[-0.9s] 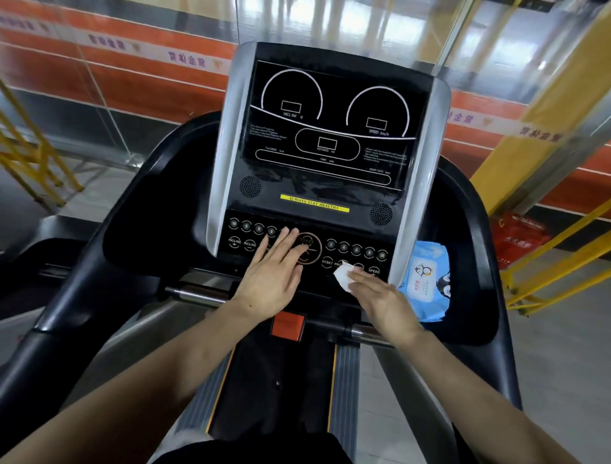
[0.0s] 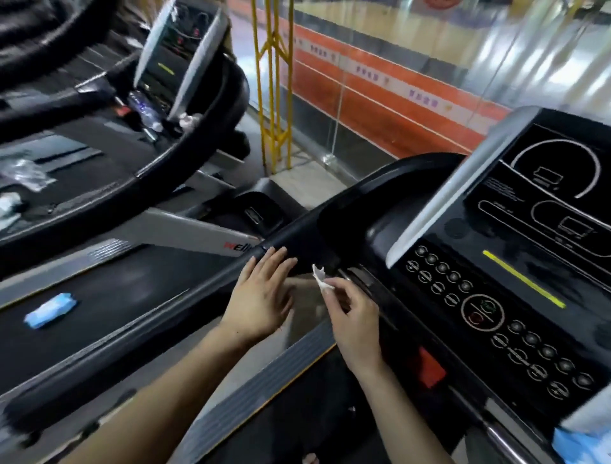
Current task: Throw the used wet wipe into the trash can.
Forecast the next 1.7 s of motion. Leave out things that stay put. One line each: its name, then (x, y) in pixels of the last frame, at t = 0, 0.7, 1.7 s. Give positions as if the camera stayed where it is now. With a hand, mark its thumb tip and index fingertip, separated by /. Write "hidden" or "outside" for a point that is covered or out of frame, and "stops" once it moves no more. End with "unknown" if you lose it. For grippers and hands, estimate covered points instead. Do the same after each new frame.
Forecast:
white wet wipe: (321, 278) outside outside
left hand: (289, 292)/(291, 260) outside outside
right hand: (327, 289)/(323, 283) outside outside

